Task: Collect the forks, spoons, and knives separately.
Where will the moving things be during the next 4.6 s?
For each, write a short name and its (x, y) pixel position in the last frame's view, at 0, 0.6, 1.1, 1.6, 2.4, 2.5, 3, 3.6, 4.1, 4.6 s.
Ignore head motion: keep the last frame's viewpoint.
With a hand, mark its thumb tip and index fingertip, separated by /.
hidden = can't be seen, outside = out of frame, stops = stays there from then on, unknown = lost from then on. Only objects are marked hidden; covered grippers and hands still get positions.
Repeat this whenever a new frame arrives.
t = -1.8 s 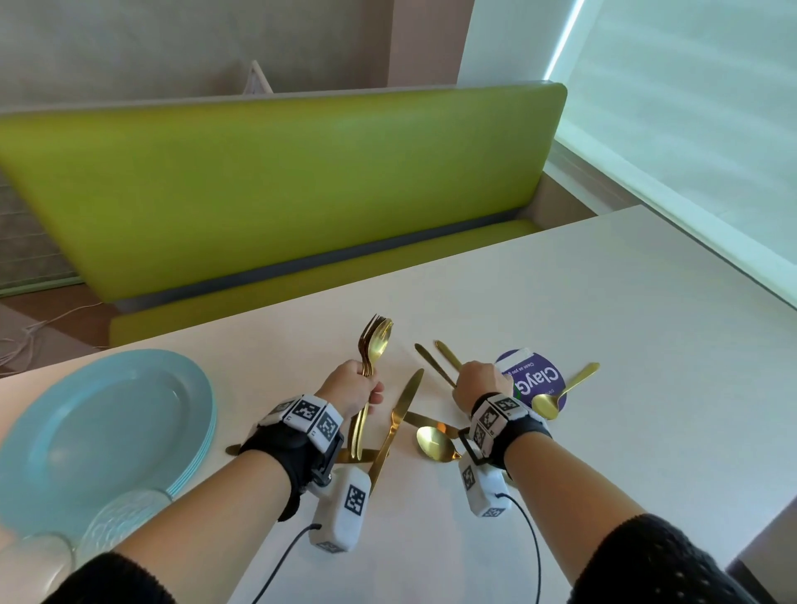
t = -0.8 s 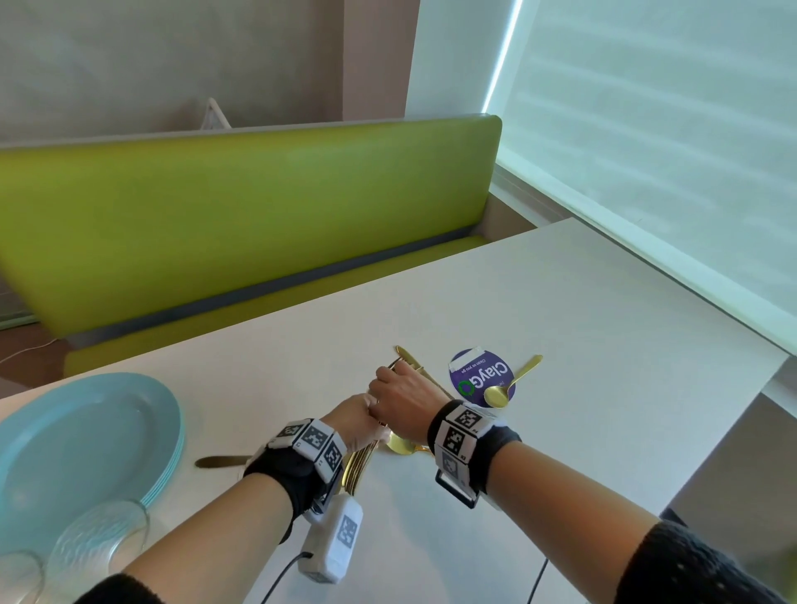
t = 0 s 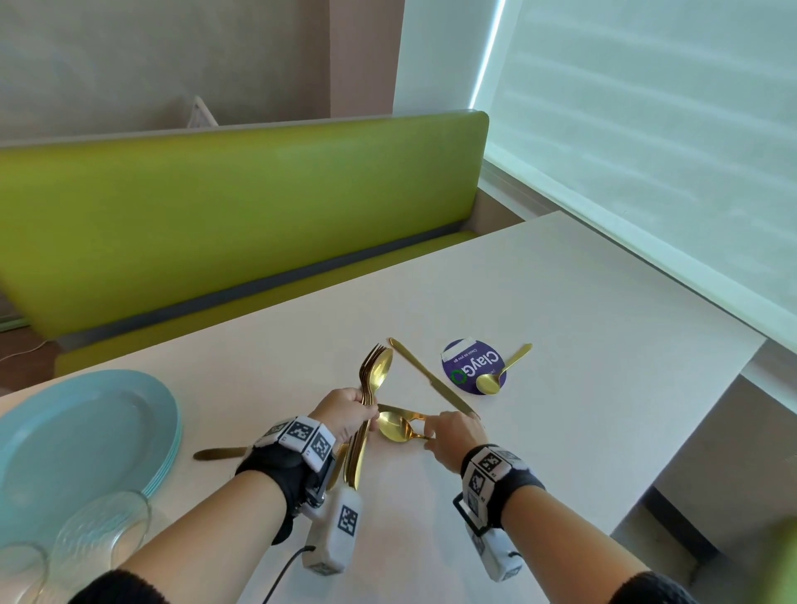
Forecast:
bunch of gold forks and spoons: (362, 411) (358, 404) (388, 401) (383, 399) (380, 383) (382, 383) (389, 384) (376, 449) outside outside
gold spoon: (417, 435) (420, 410) (394, 396) hidden hidden hidden hidden hidden hidden hidden
gold spoon: (503, 370) (503, 370) (503, 370) (503, 370) (501, 373) (495, 380) (469, 339) (387, 442) hidden hidden
left hand: (377, 410)/(379, 408) (369, 390)/(373, 396) (399, 412)/(401, 394) (393, 409)/(397, 390) (388, 388)/(392, 377) (391, 387)/(395, 377) (398, 385)/(401, 373) (386, 455)/(392, 438) outside outside
right hand: (428, 435)/(428, 427) (418, 411)/(424, 415) (392, 397)/(400, 402) (407, 382)/(411, 388) (505, 368)/(500, 375) (506, 368)/(500, 373) (471, 345)/(469, 347) (382, 435)/(387, 444) outside outside

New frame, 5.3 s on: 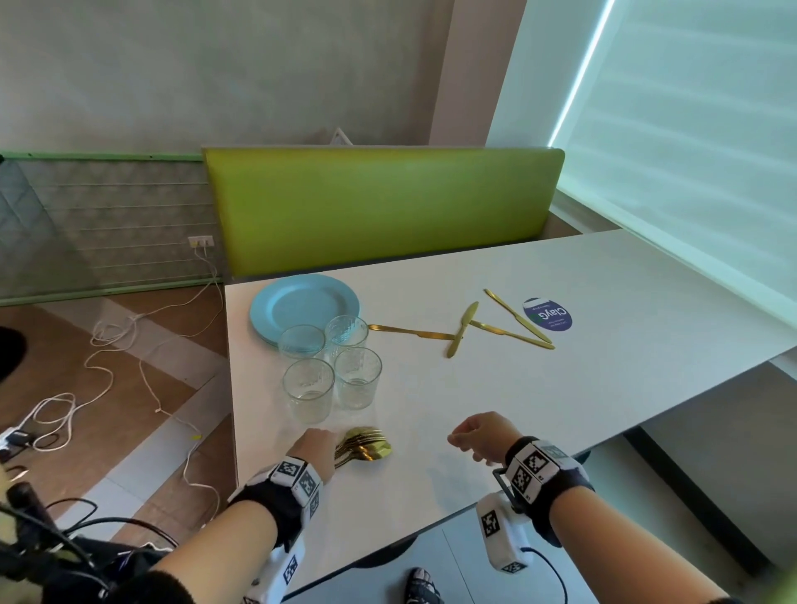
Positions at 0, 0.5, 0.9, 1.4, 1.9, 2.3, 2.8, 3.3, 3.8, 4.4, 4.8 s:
gold knife: (462, 329) (462, 329) (462, 329) (462, 329) (462, 327) (462, 326) (455, 306) (447, 299) (449, 300) (466, 308) (459, 311)
gold knife: (509, 334) (509, 334) (509, 334) (509, 334) (512, 335) (508, 339) (502, 340) (501, 338) (501, 316) (473, 305) (460, 309)
left hand: (328, 460)/(332, 443) (335, 456)/(330, 437) (411, 403)/(401, 391) (464, 329)/(454, 335) (467, 326)/(458, 330) (461, 324)/(457, 328) (464, 302)/(457, 309) (456, 291)/(457, 293) (459, 289)/(461, 294) (477, 295)/(479, 298) (464, 306)/(469, 303)
right hand: (449, 437)/(456, 444) (472, 437)/(478, 445) (472, 399)/(478, 405) (516, 336)/(519, 339) (531, 331)/(530, 334) (525, 329)/(522, 333) (513, 330)/(509, 330) (517, 328)/(515, 335) (510, 310)/(505, 319) (478, 295)/(479, 297) (471, 297)/(471, 301)

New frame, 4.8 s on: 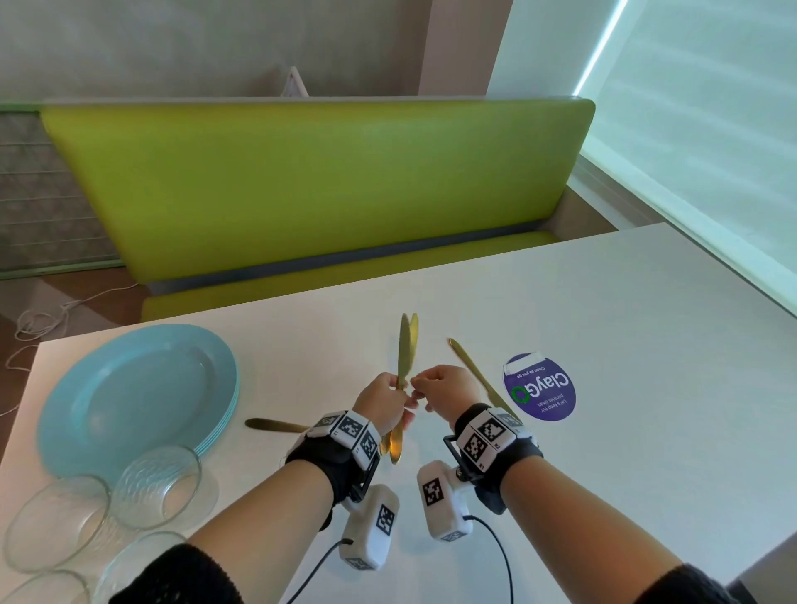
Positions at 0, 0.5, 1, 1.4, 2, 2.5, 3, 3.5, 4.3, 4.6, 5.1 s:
gold knife: (405, 377) (384, 367) (379, 365) (378, 350) (442, 350) (331, 351) (293, 355) (309, 361) outside outside outside
gold knife: (401, 384) (384, 367) (379, 364) (378, 350) (442, 350) (330, 351) (291, 355) (307, 362) outside outside outside
gold knife: (484, 382) (480, 375) (472, 388) (461, 391) (414, 381) (333, 349) (292, 354) (308, 360) outside outside outside
gold knife: (296, 428) (296, 428) (296, 428) (296, 428) (296, 428) (296, 428) (307, 430) (330, 451) outside outside outside
left hand: (400, 392)/(409, 387) (384, 369)/(391, 374) (379, 364)/(385, 368) (375, 363)/(379, 353) (403, 414)/(402, 414) (326, 351)/(337, 361) (283, 355)/(297, 362) (306, 367)/(314, 373) outside outside outside
right hand: (414, 377)/(412, 386) (478, 377)/(486, 381) (466, 392)/(476, 393) (457, 382)/(441, 384) (397, 386)/(387, 390) (368, 393)/(359, 384) (323, 421)/(321, 419) (347, 433)/(345, 434) (311, 601)/(311, 589) outside outside

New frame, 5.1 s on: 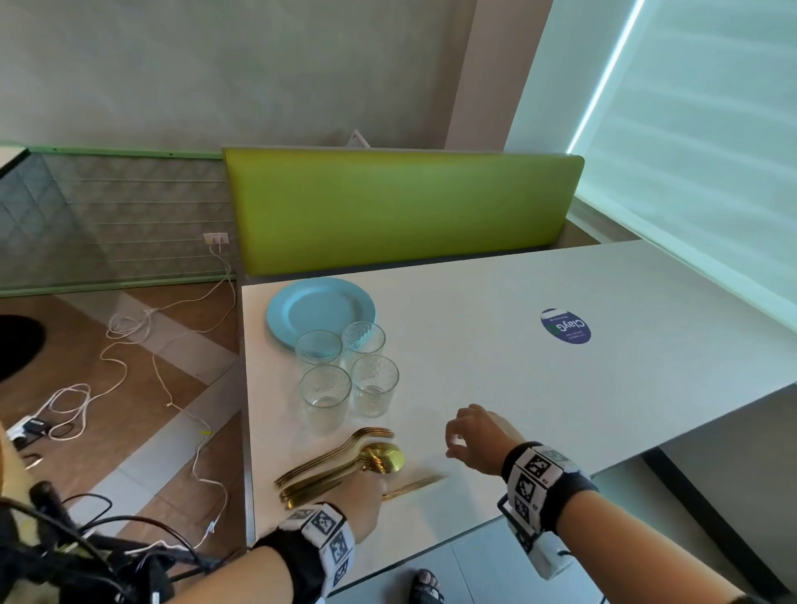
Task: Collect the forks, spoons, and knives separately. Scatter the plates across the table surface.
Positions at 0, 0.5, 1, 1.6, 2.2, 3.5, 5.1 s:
gold knife: (389, 494) (371, 494) stops
gold knife: (389, 494) (371, 494) stops
gold knife: (389, 494) (371, 494) (366, 486) stops
gold knife: (389, 494) (372, 494) stops
light blue plate: (320, 313) (320, 313) (320, 313) (320, 313) (320, 313) (425, 241) (531, 404)
light blue plate: hidden hidden hidden hidden hidden (420, 256) (424, 302)
light blue plate: hidden hidden hidden hidden hidden (420, 261) (423, 308)
light blue plate: hidden hidden hidden hidden hidden (420, 264) (423, 311)
left hand: (367, 498)/(374, 493) (373, 488)/(400, 479) (342, 487)/(349, 485) (358, 290)/(357, 288) (276, 322)/(262, 325) (370, 228)/(371, 234) (378, 282)/(370, 297)
right hand: (442, 443)/(444, 438) (452, 440)/(454, 437) (452, 440)/(455, 438) (436, 363)/(438, 365) (385, 316)/(391, 313) (478, 269)/(490, 250) (565, 432)/(563, 434)

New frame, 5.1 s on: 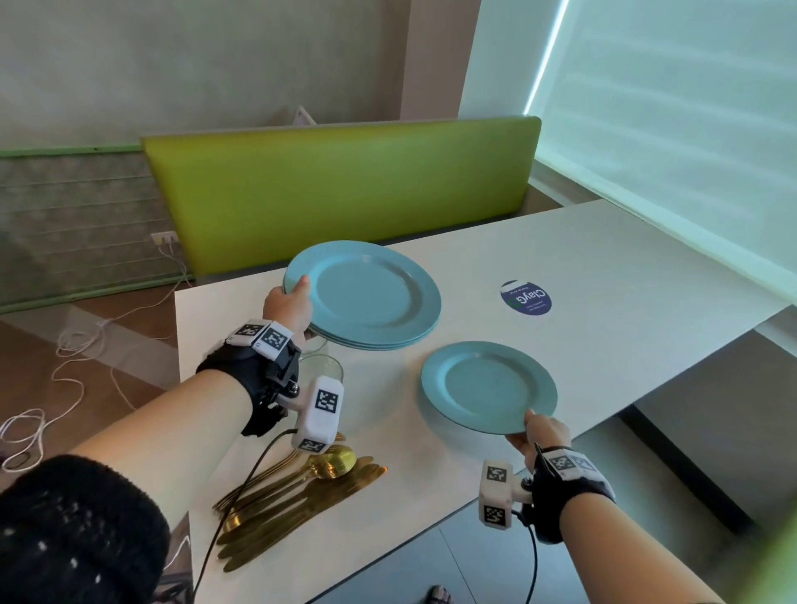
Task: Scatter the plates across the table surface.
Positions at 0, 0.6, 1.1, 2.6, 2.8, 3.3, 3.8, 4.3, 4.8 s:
light blue plate: (488, 386) (482, 394) (478, 397) (468, 403) stops
light blue plate: (362, 291) (368, 296) (368, 301) (448, 289) (487, 285) (536, 277) (581, 304) (604, 341) (602, 344)
light blue plate: (362, 298) (367, 301) (367, 306) (449, 292) (491, 287) (541, 269) (519, 283) (499, 266) (496, 271)
light blue plate: (362, 301) (367, 305) (367, 310) (448, 297) (488, 293) (535, 277) (514, 290) (494, 271) (492, 276)
left hand: (306, 275)/(304, 292) (309, 275)/(309, 293) (307, 281)/(308, 295) (391, 262)/(392, 274) (435, 253)/(437, 265) (489, 234)/(487, 248) (482, 257)/(476, 270) (456, 245)/(444, 259) (454, 250)/(444, 266)
right hand: (522, 412)/(522, 413) (497, 433)/(507, 437) (497, 436)/(502, 452) (546, 289)/(535, 307) (546, 286)/(556, 289) (595, 281)/(591, 285) (644, 307)/(633, 317) (653, 364)/(640, 370) (635, 355)/(632, 369)

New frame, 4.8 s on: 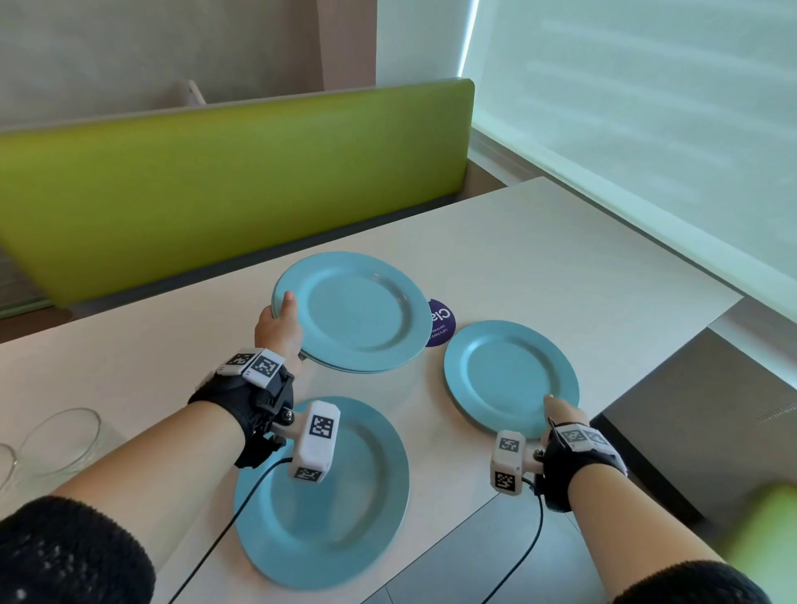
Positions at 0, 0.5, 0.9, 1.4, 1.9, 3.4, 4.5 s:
light blue plate: (352, 310) (365, 309) (353, 305) (313, 299) (262, 328) (252, 321) (252, 321)
light blue plate: (352, 315) (365, 313) (347, 306) (166, 276) (112, 268) (257, 269) (408, 268)
left hand: (287, 289)/(290, 305) (297, 280)/(303, 296) (254, 270)/(275, 294) (76, 269)/(102, 283) (7, 277)/(41, 286) (174, 251)/(199, 260) (276, 267)/(278, 280)
right hand: (542, 398)/(541, 413) (512, 349)/(538, 355) (409, 293)/(415, 299) (358, 294)/(362, 293) (294, 333)/(292, 332) (319, 288)/(311, 289) (414, 283)/(423, 293)

